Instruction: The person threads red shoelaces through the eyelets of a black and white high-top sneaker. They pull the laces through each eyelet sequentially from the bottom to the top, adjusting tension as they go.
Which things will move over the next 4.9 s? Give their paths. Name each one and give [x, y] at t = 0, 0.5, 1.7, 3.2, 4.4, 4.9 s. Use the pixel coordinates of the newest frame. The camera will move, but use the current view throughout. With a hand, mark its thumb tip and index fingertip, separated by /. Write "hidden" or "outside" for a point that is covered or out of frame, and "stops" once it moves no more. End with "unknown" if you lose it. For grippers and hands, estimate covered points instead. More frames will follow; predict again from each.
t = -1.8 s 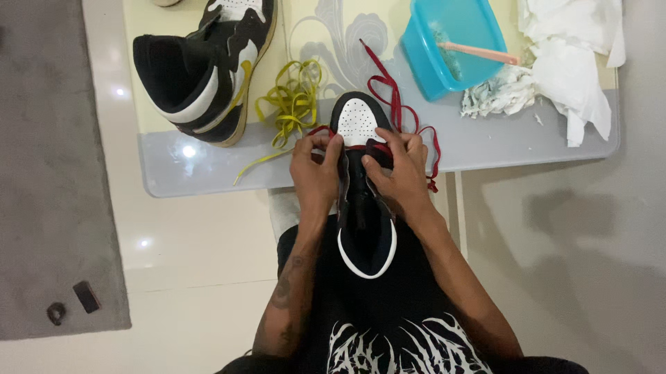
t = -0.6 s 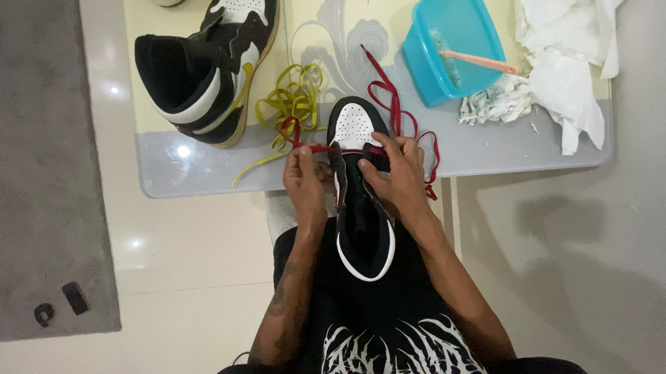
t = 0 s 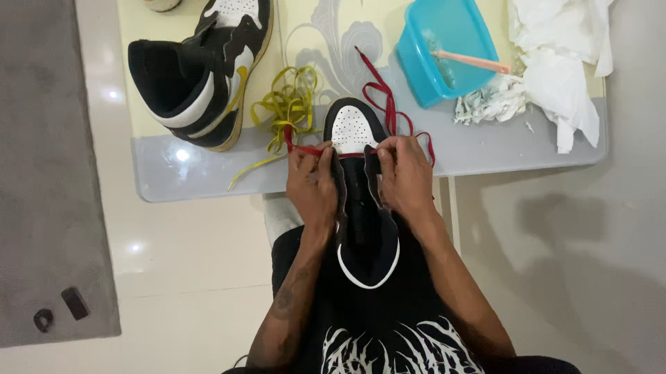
left hand: [326, 146]/[329, 140] [294, 148]/[308, 146] [297, 148]/[304, 145] [289, 145]/[300, 142] [334, 152]/[339, 131] [304, 103]/[325, 110]
right hand: [382, 151]/[381, 149] [375, 150]/[378, 138] [359, 164]/[378, 130] [360, 167]/[374, 134] [369, 159]/[377, 128] [366, 157]/[375, 128]

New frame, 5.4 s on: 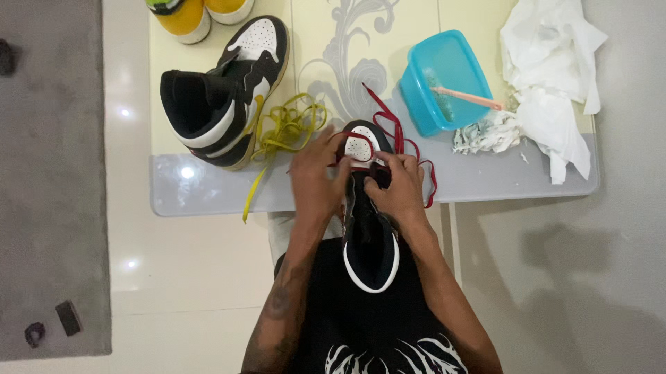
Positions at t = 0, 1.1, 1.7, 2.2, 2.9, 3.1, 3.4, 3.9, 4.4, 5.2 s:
red shoelace: [360, 168] [361, 174] [362, 168] [361, 160] [363, 153] [381, 152] [393, 130] [391, 143] stops
left hand: [351, 153]/[346, 132] [343, 170]/[341, 167] [349, 129]/[352, 129] [354, 149]/[357, 144] [355, 161]/[357, 148] [358, 166]/[357, 152] [353, 161]/[356, 152] [350, 156]/[352, 153] [344, 162]/[338, 164] [336, 160]/[337, 164]
right hand: [369, 181]/[377, 152] [370, 188]/[378, 159] [369, 183]/[383, 137] [368, 176]/[367, 160] [381, 146]/[382, 149] [403, 124]/[395, 121] [416, 93]/[400, 93] [370, 178]/[385, 188] [367, 176]/[383, 184] [370, 180]/[382, 182]

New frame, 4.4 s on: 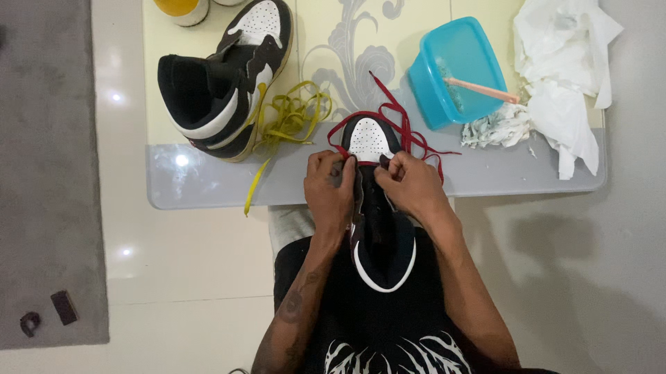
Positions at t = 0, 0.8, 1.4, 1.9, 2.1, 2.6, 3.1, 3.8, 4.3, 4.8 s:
red shoelace: [401, 135] [402, 134] [406, 133] [407, 132] [406, 134] [405, 133] [409, 139] [417, 164] [407, 131] [380, 162]
left hand: [352, 157]/[345, 159] [344, 155]/[344, 159] [352, 159]/[346, 161] [332, 154]/[339, 160] [352, 160]/[345, 153] [337, 160]/[337, 158] [350, 157]/[349, 159] [351, 159]/[348, 158] [344, 153]/[346, 156] [255, 123]/[270, 130]
right hand: [375, 171]/[391, 179] [377, 175]/[390, 177] [380, 174]/[393, 177] [381, 173]/[393, 176] [380, 172]/[392, 177] [381, 174]/[392, 176] [411, 176]/[413, 178] [638, 201]/[634, 192] [374, 167]/[398, 142] [373, 168]/[396, 142]

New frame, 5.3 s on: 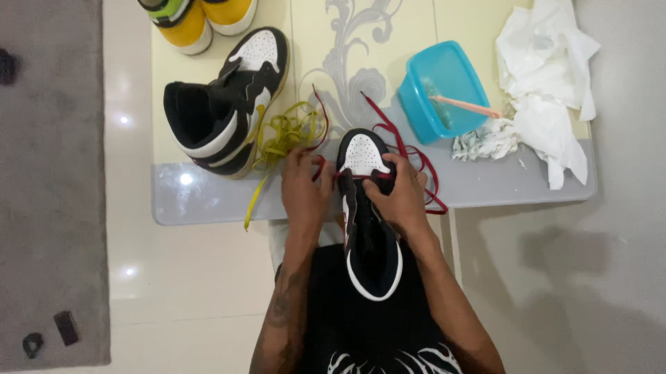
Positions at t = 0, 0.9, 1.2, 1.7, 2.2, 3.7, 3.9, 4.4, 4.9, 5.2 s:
left hand: [328, 161]/[318, 161] [343, 171]/[342, 179] [341, 170]/[341, 176] [323, 172]/[333, 178] [343, 176]/[343, 175] [332, 172]/[335, 173] [332, 171]/[334, 174] [351, 172]/[344, 176] [337, 167]/[337, 173] [349, 177]/[347, 168]
right hand: [366, 186]/[386, 158] [386, 176]/[398, 152] [357, 186]/[361, 185] [354, 185]/[354, 187] [400, 181]/[399, 167] [368, 186]/[363, 181] [365, 200]/[373, 180] [373, 196]/[387, 195] [385, 187]/[390, 192] [381, 189]/[389, 191]

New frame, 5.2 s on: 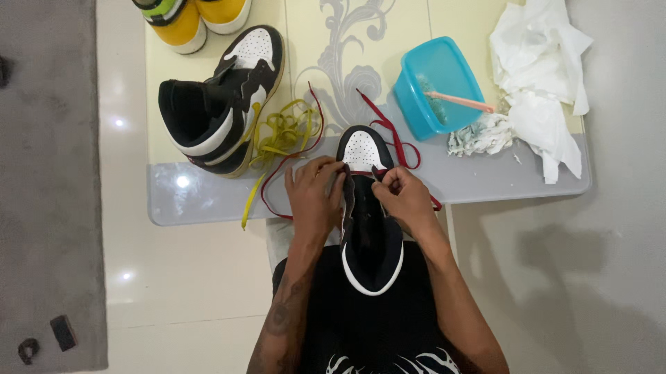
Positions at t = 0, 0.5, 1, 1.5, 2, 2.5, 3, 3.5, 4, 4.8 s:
black and white high-top sneaker: [368, 210] [369, 210] [365, 209] [366, 210] [366, 209] [368, 210] [371, 209] [369, 208] [370, 207] [381, 192]
red shoelace: [361, 173] [360, 174] [357, 171] [357, 173] [357, 172] [360, 172] [362, 171] [397, 172] [374, 168] [377, 157]
left hand: [343, 174]/[341, 165] [343, 171]/[343, 169] [335, 169]/[336, 171] [321, 169]/[326, 171] [331, 170]/[331, 172] [343, 170]/[338, 170] [342, 166]/[336, 170] [338, 171]/[334, 171] [341, 163]/[335, 166] [354, 149]/[347, 147]
right hand: [376, 185]/[383, 187] [370, 187]/[370, 182] [351, 185]/[352, 183] [353, 186]/[354, 186] [353, 187]/[354, 185] [389, 182]/[390, 166] [386, 169]/[397, 187] [583, 180]/[559, 200] [411, 150]/[408, 136] [415, 144]/[420, 117]

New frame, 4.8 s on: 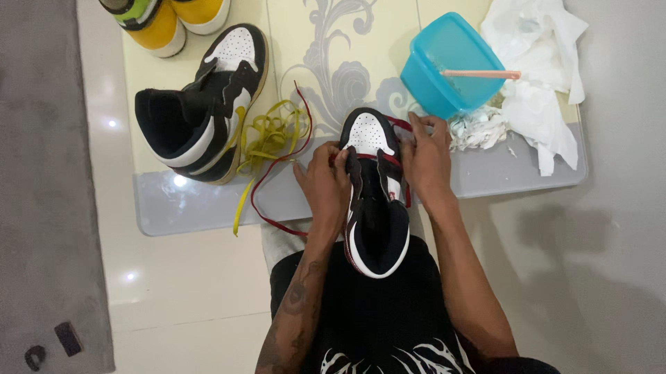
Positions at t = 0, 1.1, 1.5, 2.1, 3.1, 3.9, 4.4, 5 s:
black and white high-top sneaker: [375, 193] [372, 192] [372, 193] [373, 212] [371, 213] [372, 208] stops
red shoelace: [369, 157] [366, 157] [366, 157] [363, 178] [339, 139] [361, 170] stops
left hand: [344, 151]/[338, 149] [345, 149]/[340, 152] [344, 153]/[340, 156] [333, 179]/[333, 185] [346, 16]/[349, 15] [338, 159]/[331, 152] [337, 160]/[335, 164] [341, 166]/[336, 168]
right hand: [407, 142]/[412, 114] [366, 170]/[384, 169] [370, 170]/[383, 167] [372, 195]/[385, 191] [370, 190]/[384, 187] [371, 182]/[383, 181] stops

